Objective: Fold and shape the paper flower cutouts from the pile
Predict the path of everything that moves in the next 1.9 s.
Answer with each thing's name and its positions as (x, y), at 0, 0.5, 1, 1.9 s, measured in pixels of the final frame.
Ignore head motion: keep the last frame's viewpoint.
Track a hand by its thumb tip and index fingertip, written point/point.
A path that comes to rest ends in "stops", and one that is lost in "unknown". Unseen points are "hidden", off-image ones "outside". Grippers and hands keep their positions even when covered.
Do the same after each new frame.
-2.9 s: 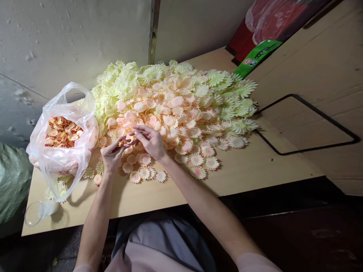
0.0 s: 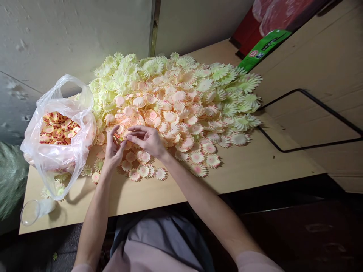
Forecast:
left hand: (127, 142)/(120, 127) (131, 145)/(125, 127) (133, 146)/(126, 132) (133, 147)/(127, 134)

